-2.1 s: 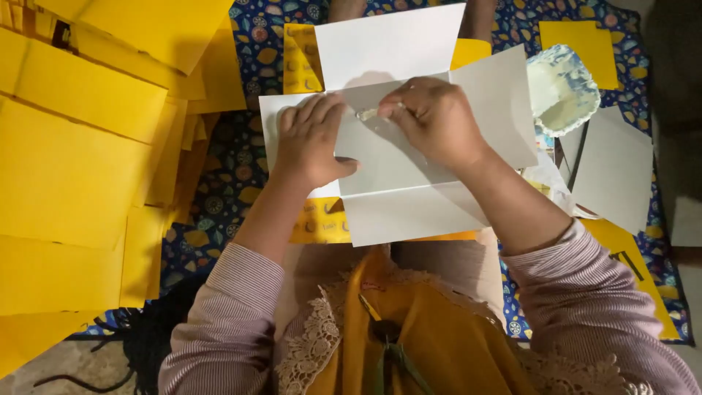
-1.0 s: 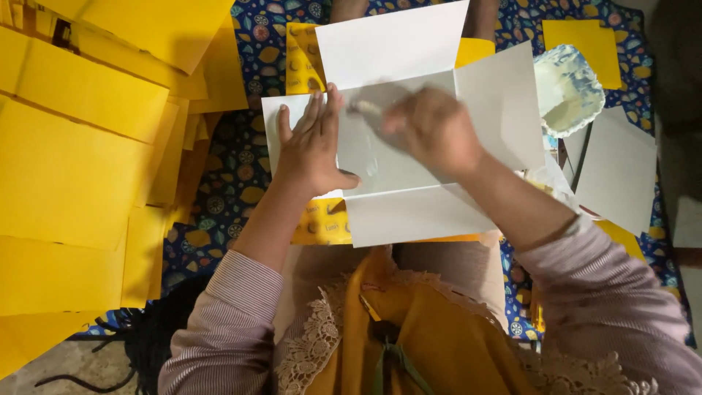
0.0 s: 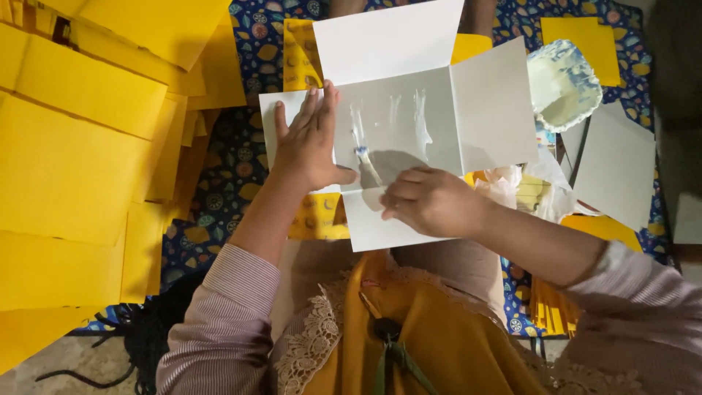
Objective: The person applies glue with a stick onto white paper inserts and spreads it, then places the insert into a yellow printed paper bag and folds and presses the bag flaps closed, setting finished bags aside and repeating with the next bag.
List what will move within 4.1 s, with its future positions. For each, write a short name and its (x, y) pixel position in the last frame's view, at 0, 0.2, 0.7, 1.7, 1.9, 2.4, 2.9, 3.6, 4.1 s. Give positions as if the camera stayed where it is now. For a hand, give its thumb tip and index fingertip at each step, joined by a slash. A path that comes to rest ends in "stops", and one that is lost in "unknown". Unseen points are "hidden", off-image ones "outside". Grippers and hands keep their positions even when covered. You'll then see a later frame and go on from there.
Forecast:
yellow printed paper bag with white flaps: (395, 132) (396, 129) (393, 129) (389, 129) (390, 130) (393, 129) (393, 129) (393, 127) (374, 139)
glue-covered brush stick: (372, 172) (407, 136) (397, 114) (395, 132) (407, 161) (463, 144) (434, 157) (504, 140) (567, 124)
right hand: (383, 211)/(394, 206) (436, 148)/(433, 142) (404, 137)/(406, 137) (400, 153)/(405, 143) (418, 182)/(425, 172) (508, 169)/(507, 166) (433, 166)/(433, 169) (548, 138)/(564, 116) (401, 154)/(385, 109)

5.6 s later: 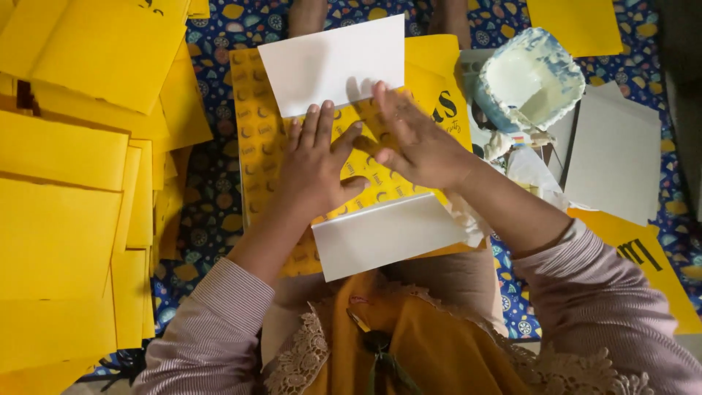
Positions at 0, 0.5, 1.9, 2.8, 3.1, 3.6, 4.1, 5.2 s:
glue-covered brush stick: (529, 124) (529, 124) (564, 82) (577, 67) (574, 56) (574, 57) (435, 68) (415, 74)
left hand: (368, 181)/(357, 125) (374, 170)/(358, 119) (379, 174)/(362, 121) (382, 173)/(361, 122) (384, 172)/(362, 121) (381, 173)/(359, 119) (384, 177)/(361, 122) (386, 159)/(377, 118)
right hand: (382, 166)/(383, 91) (366, 174)/(370, 104) (595, 75)/(592, 75) (650, 64)/(642, 69) (604, 56)/(606, 52) (592, 66)/(595, 73) (467, 54)/(466, 55) (441, 58)/(434, 55)

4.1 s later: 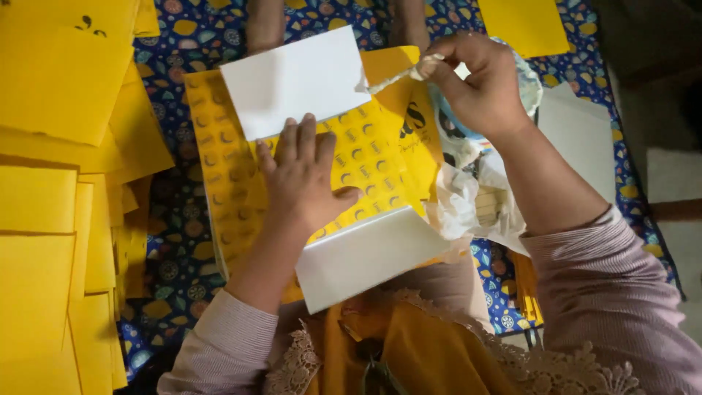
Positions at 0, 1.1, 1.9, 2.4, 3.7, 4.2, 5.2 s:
glue-covered brush stick: (397, 78) (379, 84) (344, 29) (268, 45) (248, 100) (241, 49) (385, 16)
left hand: (358, 190)/(328, 136) (357, 172)/(344, 130) (359, 172)/(343, 130) (360, 174)/(347, 129) stops
right hand: (428, 63)/(428, 64) (402, 68)/(395, 65) (364, 5)/(358, 6) (273, 22)/(266, 24) (261, 78)/(248, 80) (250, 22)/(243, 22) outside

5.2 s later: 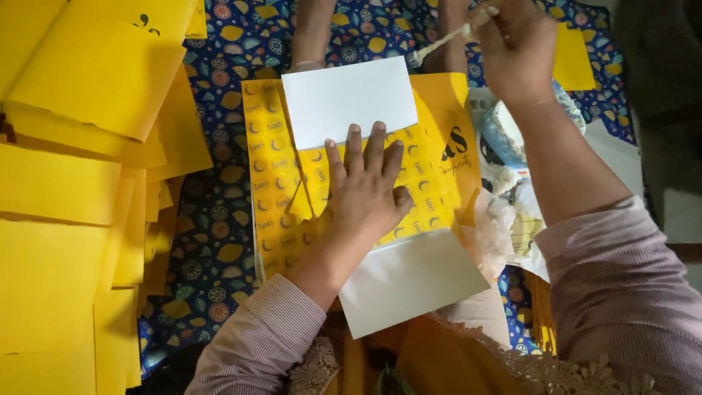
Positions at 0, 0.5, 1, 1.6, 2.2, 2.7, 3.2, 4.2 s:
yellow printed paper bag with white flaps: (373, 187) (371, 186) (371, 186) (372, 187) (366, 182) (365, 183) (352, 185) (362, 184)
glue-covered brush stick: (448, 38) (432, 89) (412, 28) (431, 91) (562, 33) (581, 132) (569, 140) (569, 140)
left hand: (403, 187)/(395, 142) (403, 187)/(394, 141) (403, 187)/(393, 142) (403, 187)/(394, 143) (400, 183)/(392, 139) (396, 182)/(384, 146) (386, 190)/(376, 163) (381, 198)/(385, 207)
right hand: (482, 16)/(477, 7) (456, 68)/(449, 68) (436, 6)/(426, 11) (453, 71)/(447, 69) (610, 53)/(604, 34) (616, 153)/(622, 121) (325, 58)/(327, 26) (348, 151)/(340, 138)

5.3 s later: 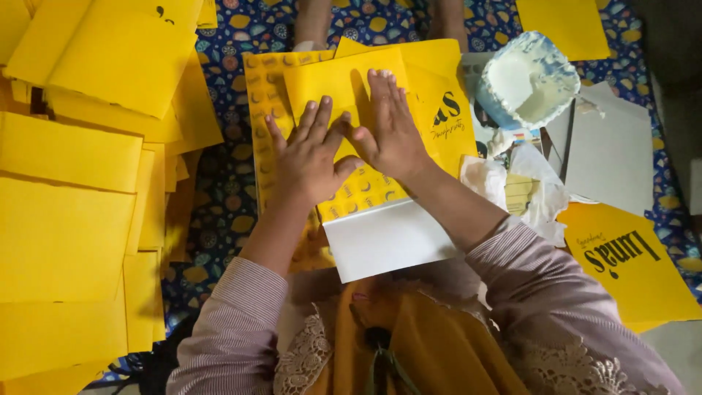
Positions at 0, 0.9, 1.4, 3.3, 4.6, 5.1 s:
yellow printed paper bag with white flaps: (360, 159) (366, 154) (366, 161) (361, 139) (362, 118) (363, 118)
glue-covered brush stick: (573, 101) (573, 101) (573, 101) (573, 101) (558, 94) (577, 75)
crumpled whitish wiping cloth: (483, 181) (473, 199) (388, 162) (461, 173) stops
left hand: (360, 155)/(344, 116) (363, 168)/(346, 112) (365, 175)/(344, 111) (374, 144)/(357, 99) (391, 186)/(388, 129) (391, 187)/(389, 128)
right hand: (353, 131)/(369, 78) (482, 187)/(484, 177) (389, 169)/(386, 164) (504, 73)/(451, 37) (584, 88)/(583, 95) (640, 75)/(627, 80)

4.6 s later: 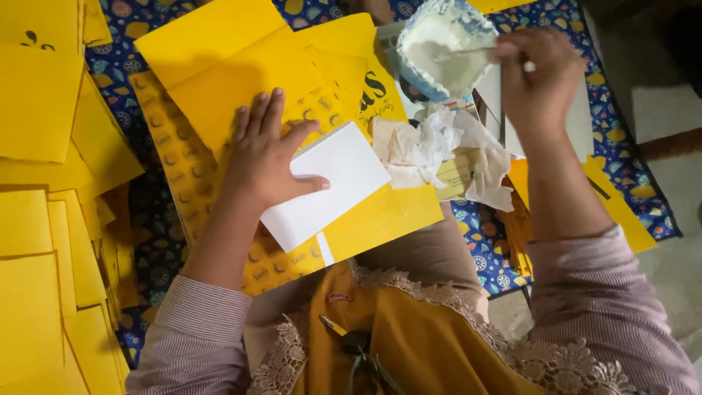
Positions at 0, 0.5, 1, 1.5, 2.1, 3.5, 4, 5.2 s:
yellow printed paper bag with white flaps: (280, 115) (281, 115) (278, 118) (278, 118) (276, 116) (271, 123) (271, 124) (275, 137)
glue-covered brush stick: (477, 52) (495, 25) (378, 127) (390, 166) (366, 130) (367, 164) (374, 168) (295, 246)
left hand: (328, 183)/(313, 120) (328, 183)/(314, 120) (329, 182)/(313, 117) (329, 180)/(312, 117) (313, 186)/(306, 120) stops
right hand: (504, 40)/(504, 48) (560, 14)/(549, 21) (411, 121)/(412, 122) (416, 161)/(419, 162) (391, 126)/(396, 130) (395, 139)/(397, 151) (407, 150)/(408, 163) (326, 242)/(318, 244)

